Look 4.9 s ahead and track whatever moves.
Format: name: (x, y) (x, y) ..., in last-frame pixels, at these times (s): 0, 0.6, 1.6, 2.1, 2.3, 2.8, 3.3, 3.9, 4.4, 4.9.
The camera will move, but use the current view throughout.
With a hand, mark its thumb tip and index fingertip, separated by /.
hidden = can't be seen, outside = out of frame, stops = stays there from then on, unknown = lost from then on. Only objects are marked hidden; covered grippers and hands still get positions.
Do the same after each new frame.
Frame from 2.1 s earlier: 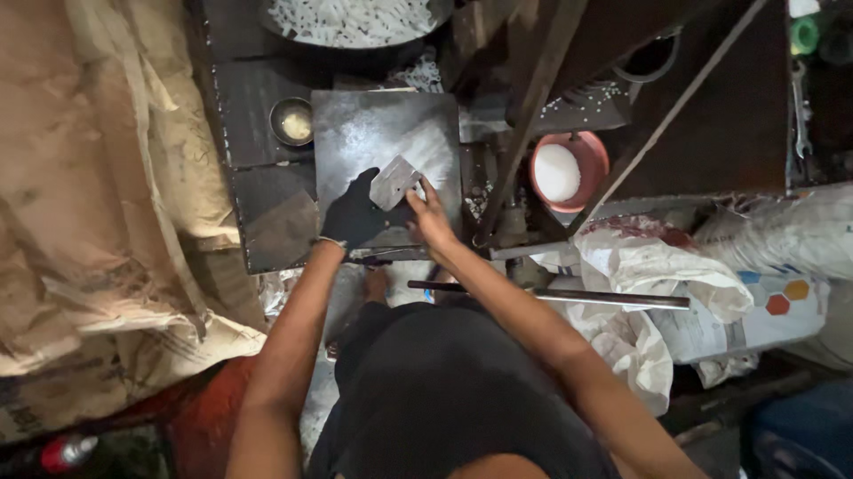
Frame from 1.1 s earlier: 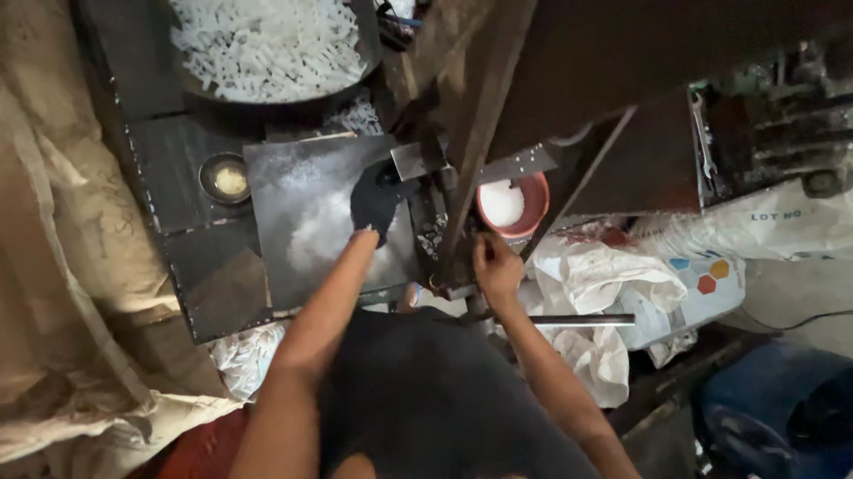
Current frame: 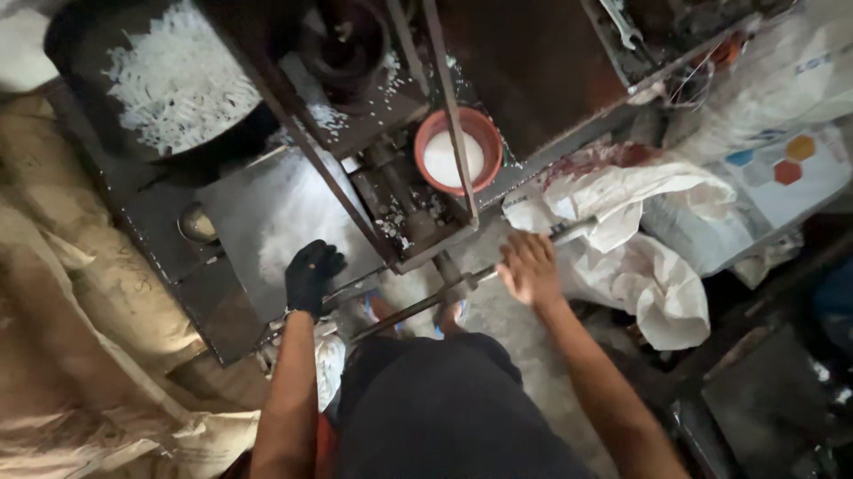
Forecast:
steel vise handle bar: (473, 279) (492, 276) (493, 263) (475, 275) (475, 275) (475, 275) (475, 275) (475, 275) (475, 275) (480, 266)
left hand: (320, 252)/(323, 245) (394, 334)/(393, 326) (391, 219)/(392, 215) (392, 196)/(398, 194) (389, 198)/(398, 198) (390, 204)/(396, 207) (390, 208)/(395, 210) (391, 206)/(394, 207) (386, 198)/(388, 198) (398, 325)/(379, 320)
right hand: (502, 266)/(508, 251) (479, 277)/(461, 272) (596, 172)/(591, 183) outside outside outside outside outside outside outside

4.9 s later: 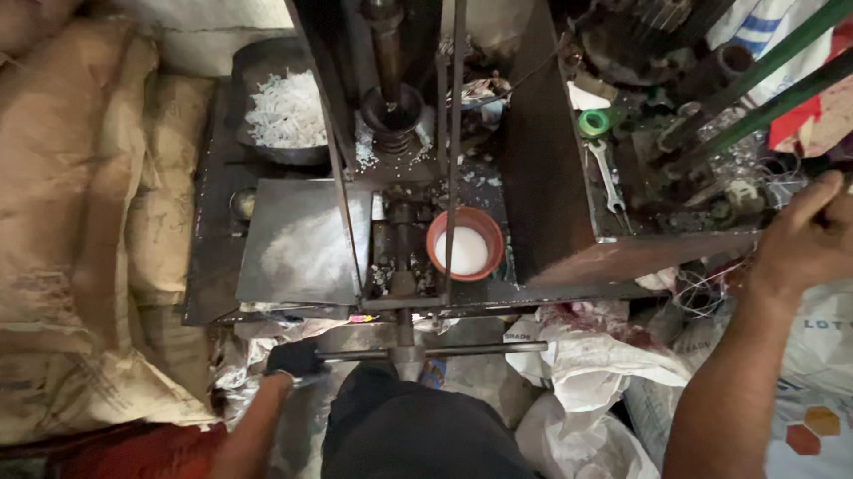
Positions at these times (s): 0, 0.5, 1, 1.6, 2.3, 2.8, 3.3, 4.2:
steel mold block: (378, 208) (378, 208) (378, 208) (378, 208) hidden hidden (343, 206) (295, 233)
steel vise handle bar: (426, 351) (436, 359) (460, 381) (443, 377) (476, 384) stops
left hand: (329, 365)/(317, 352) (322, 367)/(312, 360) (344, 369)/(334, 368) (284, 281)/(273, 262) (337, 255)/(316, 223) (396, 215)/(387, 194) (331, 226)/(322, 200) (256, 296)/(259, 288)
right hand: (824, 193)/(796, 211) (603, 316)/(619, 310) (581, 352)/(556, 364) (261, 362)/(272, 360) (421, 222)/(424, 222) (441, 213)/(436, 216) (444, 210)/(447, 206) (284, 263)/(325, 226)

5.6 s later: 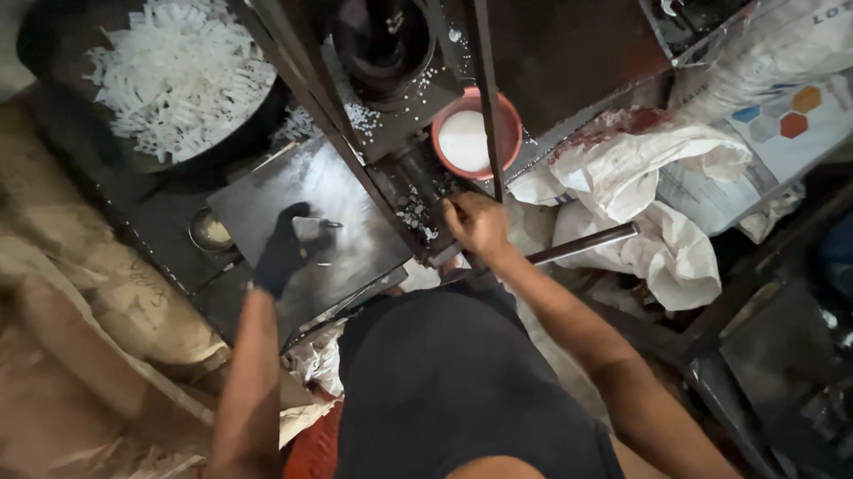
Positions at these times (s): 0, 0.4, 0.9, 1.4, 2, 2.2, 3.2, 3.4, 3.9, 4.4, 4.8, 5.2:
steel mold block: (312, 236) (308, 247) (339, 235) (351, 232) (348, 237) (351, 236) (319, 245) (316, 239) (313, 243) (310, 249) (322, 237) (321, 242)
left hand: (330, 238)/(308, 207) (325, 264)/(299, 233) (364, 270)/(320, 207) (369, 250)/(344, 205) (360, 256)/(342, 211) (363, 256)/(346, 212) (292, 225)/(285, 219) (287, 225)/(280, 220) (306, 280)/(274, 263) (325, 260)/(282, 256) (334, 272)/(321, 273) (380, 193)/(369, 174)
right hand: (444, 201)/(450, 200) (442, 206)/(452, 208) (440, 205)/(448, 206) (443, 203)/(450, 206) (444, 203)/(450, 203) (445, 203)/(451, 202) (340, 251)/(340, 256) (350, 254)/(350, 259) (341, 210)/(339, 216) (307, 234)/(285, 231) (349, 270)/(340, 261) (455, 192)/(459, 190)

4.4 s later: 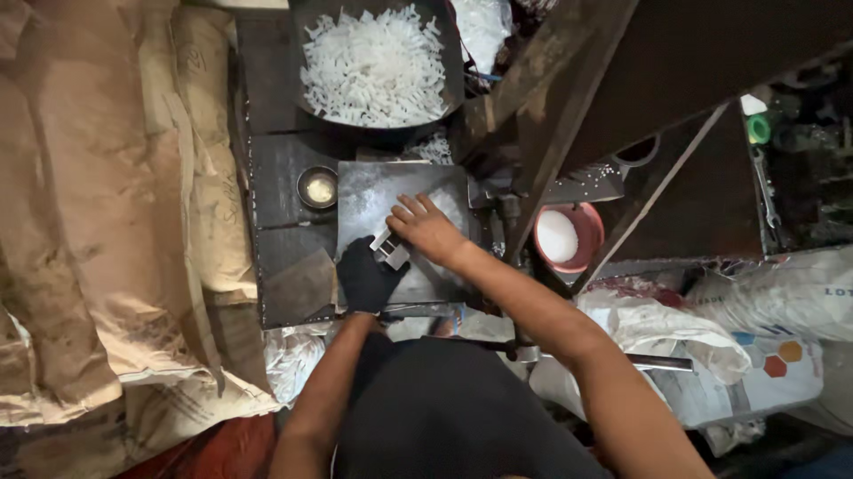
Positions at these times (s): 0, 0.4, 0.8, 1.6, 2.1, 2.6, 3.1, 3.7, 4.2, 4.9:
steel mold block: (391, 247) (399, 244) (391, 248) (391, 248) (398, 242) (427, 235) (488, 185) hidden hidden hidden
flat steel mold plate: hidden hidden (469, 224) (432, 262) (415, 257) (440, 244) (507, 183) hidden hidden hidden
steel vise handle bar: (566, 354) (566, 354) (566, 354) (566, 354) (566, 354) (566, 354) (566, 354) (566, 354) (557, 353) (534, 352)
left hand: (408, 264)/(376, 240) (402, 278)/(389, 272) (467, 237)/(468, 217) (423, 291)/(413, 272) (392, 254)/(384, 235) (429, 262)/(415, 225) (496, 205)/(475, 175) (511, 198)/(502, 182) (416, 245)/(423, 244) (403, 366)/(409, 353)
right hand: (409, 234)/(392, 222) (437, 282)/(435, 271) (553, 270)/(555, 270) (454, 303)/(453, 278) (405, 270)/(431, 243) (536, 289)/(536, 282) (551, 262)/(555, 259) (547, 264)/(550, 267) (566, 352)/(572, 346) (571, 357)/(547, 347)

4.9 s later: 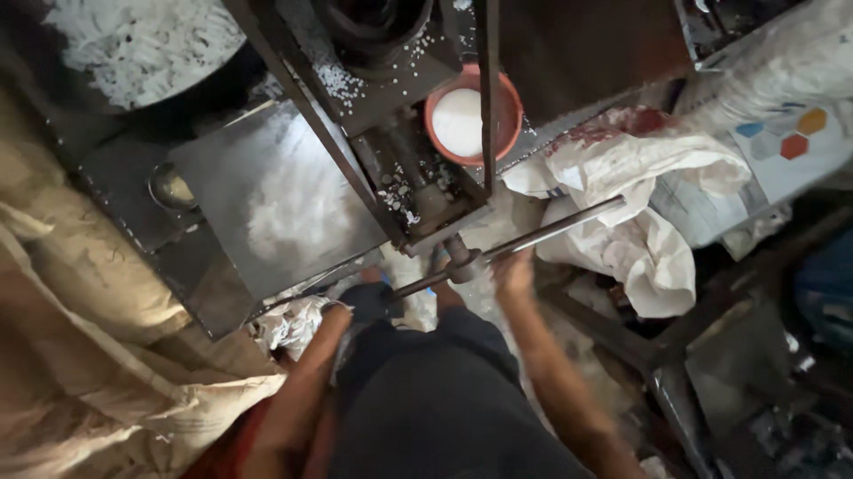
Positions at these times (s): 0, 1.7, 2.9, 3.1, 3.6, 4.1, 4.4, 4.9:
left hand: (381, 315)/(385, 299) (397, 171)/(409, 177) (401, 172)/(412, 178) (401, 173)/(411, 180) (402, 175)/(409, 186) (397, 173)/(404, 182) (406, 161)/(413, 165) (396, 158)/(402, 159)
right hand: (532, 245)/(508, 242) outside outside outside outside unknown

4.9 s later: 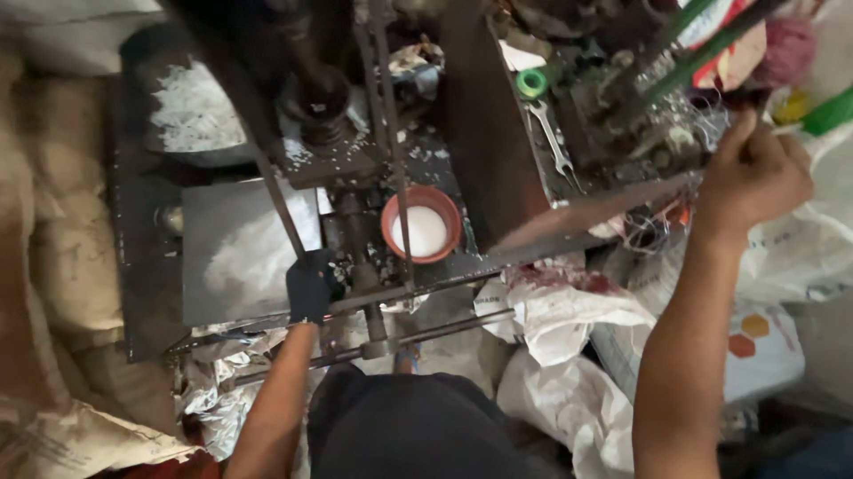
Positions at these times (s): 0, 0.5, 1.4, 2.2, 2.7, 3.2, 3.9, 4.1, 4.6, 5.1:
handful of white plastic pellets: hidden hidden (429, 223) (436, 224) (451, 173) (361, 80) (324, 108) (314, 115) stops
left hand: (325, 251)/(332, 254) (324, 254)/(334, 256) (328, 262)/(333, 261) (323, 258)/(332, 259) (331, 260)/(340, 260) (344, 259)/(349, 270) (344, 253)/(348, 269) (340, 254)/(345, 266) (331, 263)/(337, 260) (311, 313)/(302, 297)
right hand: (751, 128)/(742, 155) (764, 149)/(751, 170) (412, 234)/(411, 222) (434, 207)/(436, 214) (455, 145)/(456, 164) (401, 28)/(381, 41) outside/(388, 28) (465, 15)/(441, 48) (445, 222)/(440, 210) (485, 266)/(483, 259)

